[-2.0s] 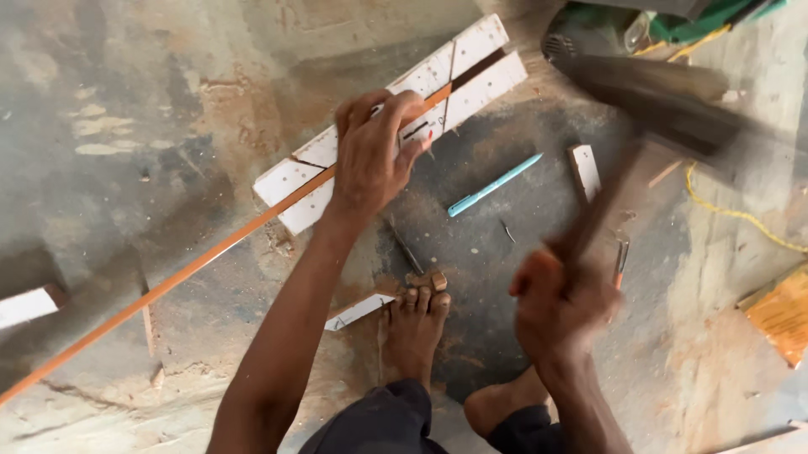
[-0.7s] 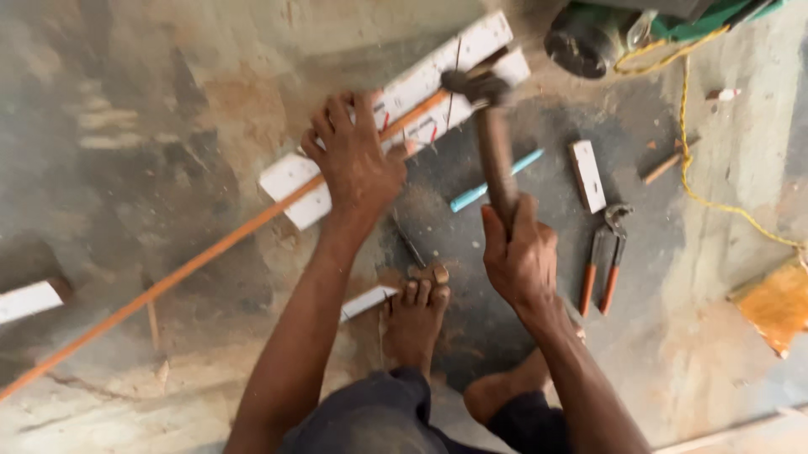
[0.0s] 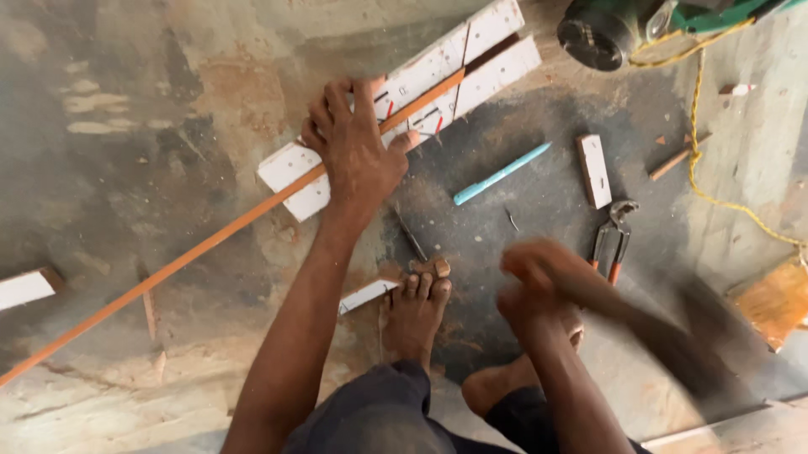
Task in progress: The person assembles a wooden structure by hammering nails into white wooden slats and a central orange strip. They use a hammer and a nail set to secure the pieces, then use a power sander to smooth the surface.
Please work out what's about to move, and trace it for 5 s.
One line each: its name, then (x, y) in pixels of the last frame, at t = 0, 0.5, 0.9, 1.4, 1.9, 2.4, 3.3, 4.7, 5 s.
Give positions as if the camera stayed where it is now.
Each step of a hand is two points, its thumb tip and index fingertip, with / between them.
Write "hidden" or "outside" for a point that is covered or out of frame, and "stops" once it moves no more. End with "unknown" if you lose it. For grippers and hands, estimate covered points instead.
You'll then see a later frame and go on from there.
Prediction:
hammer with wooden handle: (644, 328) (499, 188) (527, 176) (587, 196) (602, 179) stops
long orange wooden strip: (234, 227) (234, 227) (234, 227) (243, 218) (241, 210) (236, 210) (241, 217) (244, 218) (228, 219)
white slat with angled ends: (366, 295) (366, 295) (366, 295) (366, 295) (366, 295) (366, 295) (366, 295) (443, 66) (469, 129)
left hand: (412, 139)/(378, 84) (412, 139)/(380, 83) (412, 130)/(379, 77) (431, 72)/(401, 50) (421, 83)/(399, 52) (417, 79)/(401, 52) (416, 79)/(400, 53) (423, 80)/(414, 21) (388, 47)/(401, 14)
right hand: (506, 239)/(508, 236) (480, 217)/(501, 214) (516, 221)/(507, 232) (594, 218)/(557, 230) (591, 202)/(605, 210) (501, 157)/(501, 152) (431, 226)/(444, 213) (424, 134)/(450, 110) (505, 117)/(495, 98)

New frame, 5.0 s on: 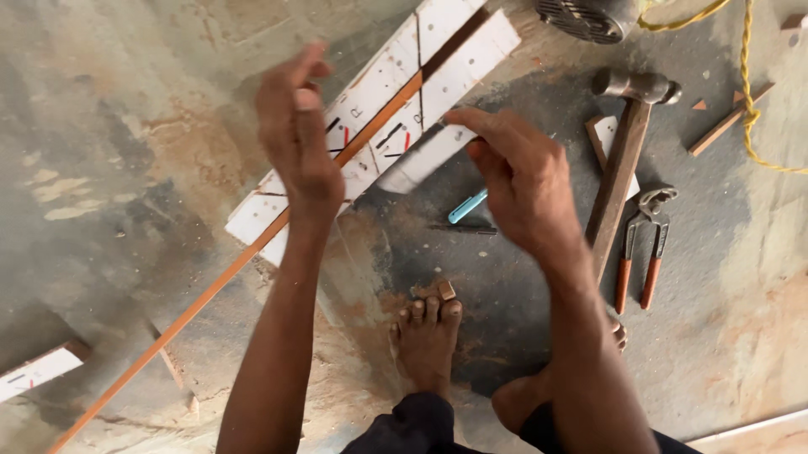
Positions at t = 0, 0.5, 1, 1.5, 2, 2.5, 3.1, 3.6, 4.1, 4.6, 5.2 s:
white slat with angled ends: (425, 156) (439, 122) (493, 126) (389, 90) (389, 103) stops
left hand: (313, 89)/(325, 47) (403, 118)/(369, 64) (396, 107)/(391, 65) (397, 102)/(349, 34) (380, 110)/(371, 53) stops
right hand: (469, 130)/(453, 113) (455, 164)/(479, 132) (476, 179)/(487, 173) (382, 153)/(409, 134) (386, 171)/(406, 133) (391, 172)/(404, 147) (394, 168)/(393, 160) (380, 171)/(408, 144) (383, 171)/(402, 140) stops

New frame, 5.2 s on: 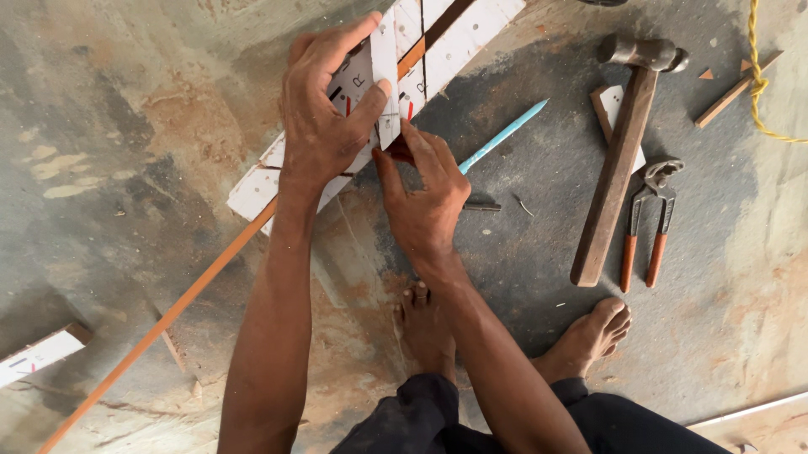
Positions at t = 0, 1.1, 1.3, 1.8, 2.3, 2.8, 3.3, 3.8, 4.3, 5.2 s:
hammer with wooden handle: (621, 148) (621, 148) (621, 148) (613, 172) (473, 131) (564, 191) (429, 125) (579, 182) (616, 179) (604, 175)
white slat with angled ends: (385, 76) (384, 76) (384, 75) (390, 79) (386, 102) (389, 112) (388, 104) (386, 85) stops
left hand: (382, 90)/(373, 22) (377, 85)/(367, 18) (377, 87)/(362, 9) (384, 86)/(360, 8) (381, 100)/(316, 2) (381, 111)/(318, 5) (383, 114)/(323, 13) (374, 126)/(338, 65) (399, 143)/(375, 97) (401, 146)/(372, 103)
right hand: (380, 153)/(401, 122) (478, 148)/(514, 124) (572, 172)/(645, 134) (599, 183)/(593, 190) (478, 204)/(505, 200) (497, 211)/(503, 205) (464, 182)/(489, 179) (588, 205)/(562, 220) (602, 201)/(587, 218) (617, 197)/(579, 210)

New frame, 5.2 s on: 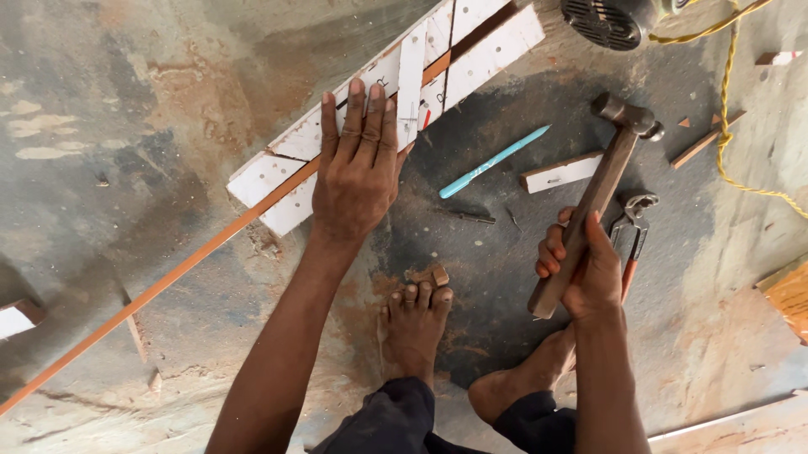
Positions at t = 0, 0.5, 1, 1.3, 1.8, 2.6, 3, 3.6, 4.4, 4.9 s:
hammer with wooden handle: (600, 189) (601, 184) (591, 182) (586, 181) (540, 166) (530, 171) (456, 181) (554, 162) (618, 270) (618, 270)
green circular saw: (612, 19) (612, 19) (612, 19) (612, 19) (612, 19) (612, 19) (612, 19) (612, 19) (612, 19) outside
long orange wooden strip: (226, 233) (226, 233) (226, 233) (226, 233) (226, 233) (226, 233) (226, 233) (226, 233) (226, 233) (242, 205)
left hand: (411, 145)/(390, 100) (408, 144)/(389, 99) (407, 142)/(391, 100) (407, 141)/(392, 100) (406, 143)/(390, 100) (405, 145)/(390, 102) (406, 145)/(392, 102) (408, 143)/(392, 100) (402, 128)/(385, 64) (374, 96)/(347, 59)
right hand: (599, 212)/(565, 222) (585, 205)/(563, 218) (559, 206)/(553, 224) (555, 207)/(551, 225) (518, 216)/(533, 221) (509, 226)/(529, 231) (475, 234)/(495, 230) (530, 211)/(549, 215) (803, 126)/(759, 135) outside

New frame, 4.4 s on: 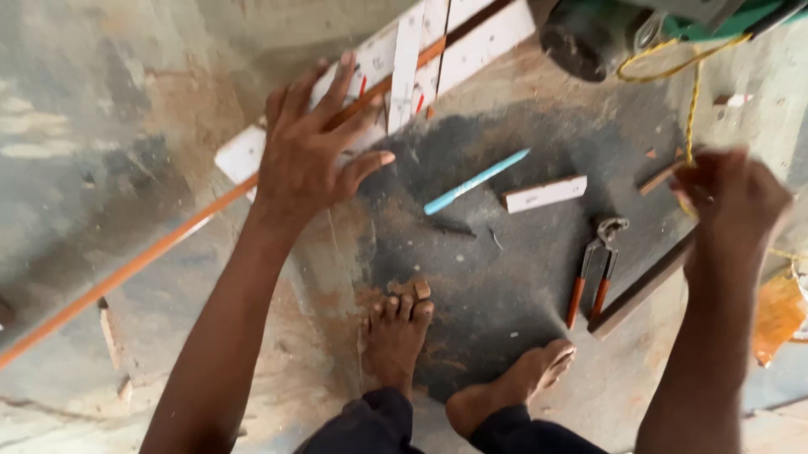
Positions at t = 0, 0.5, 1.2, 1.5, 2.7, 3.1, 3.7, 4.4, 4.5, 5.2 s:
green circular saw: (656, 25) (675, 26) (538, 163) (480, 198) (470, 165) (474, 167) (458, 168) (500, 202) (520, 201) (550, 199)
white slotted wooden jig: (376, 91) (370, 115) (347, 141) (343, 146) (338, 157) (340, 157) (341, 158) (347, 134) (348, 129) (361, 109)
long orange wooden strip: (223, 201) (227, 218) (180, 272) (183, 274) (173, 274) (179, 271) (182, 271) (170, 262) (170, 258) (217, 229)
white slat with angled ends: (404, 69) (404, 69) (404, 69) (404, 69) (404, 69) (404, 69) (404, 69) (404, 69) (404, 69) (376, 89)
left hand: (386, 149)/(372, 90) (361, 118)/(336, 84) (351, 140)/(333, 108) (352, 140)/(333, 108) (355, 142)/(337, 111) (355, 141)/(337, 112) (357, 142)/(338, 111) (353, 131)/(340, 95) (348, 132)/(338, 93) (345, 108)/(331, 79)
right hand: (736, 158)/(702, 165) outside (565, 189)/(600, 165) (492, 266)/(500, 235) (489, 227)/(497, 202) (492, 225)/(501, 201) (480, 195)/(496, 184) (535, 220)/(539, 217) (555, 223)/(557, 222) (588, 248)/(571, 235)

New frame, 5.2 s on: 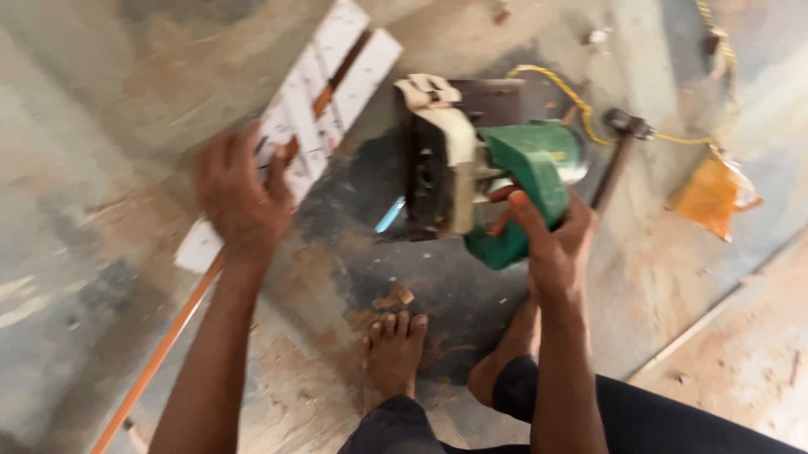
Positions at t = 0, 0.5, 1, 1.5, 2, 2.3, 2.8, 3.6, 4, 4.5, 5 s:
hammer with wooden handle: (611, 174) (620, 175) (587, 211) stops
green circular saw: (486, 164) (471, 177) stops
white slotted wooden jig: (294, 141) (306, 143) (305, 151) (294, 158) (303, 155) (303, 155) (304, 155) (308, 159) stops
long orange wooden strip: (202, 289) (194, 318) (152, 364) (144, 372) (165, 360) (175, 349) (185, 343) (184, 349) (174, 361) (175, 353) (171, 368)
white slat with angled ends: (302, 120) (316, 125) (311, 138) stops
left hand: (282, 145)/(260, 124) (294, 148)/(271, 125) (295, 153)/(269, 133) (239, 241)/(187, 240) (217, 285)/(207, 280) (214, 282)/(212, 283) (216, 283)/(216, 283) (225, 289)/(218, 284) (224, 282)/(217, 284) (222, 291)/(221, 286) (212, 301)/(212, 295)
right hand: (528, 194)/(516, 189) (595, 193)/(627, 186) (497, 168)/(503, 160) (306, 163)/(329, 115) (289, 183)/(336, 143) (289, 179)/(333, 142) (291, 178)/(332, 141) (300, 173)/(333, 144) stops

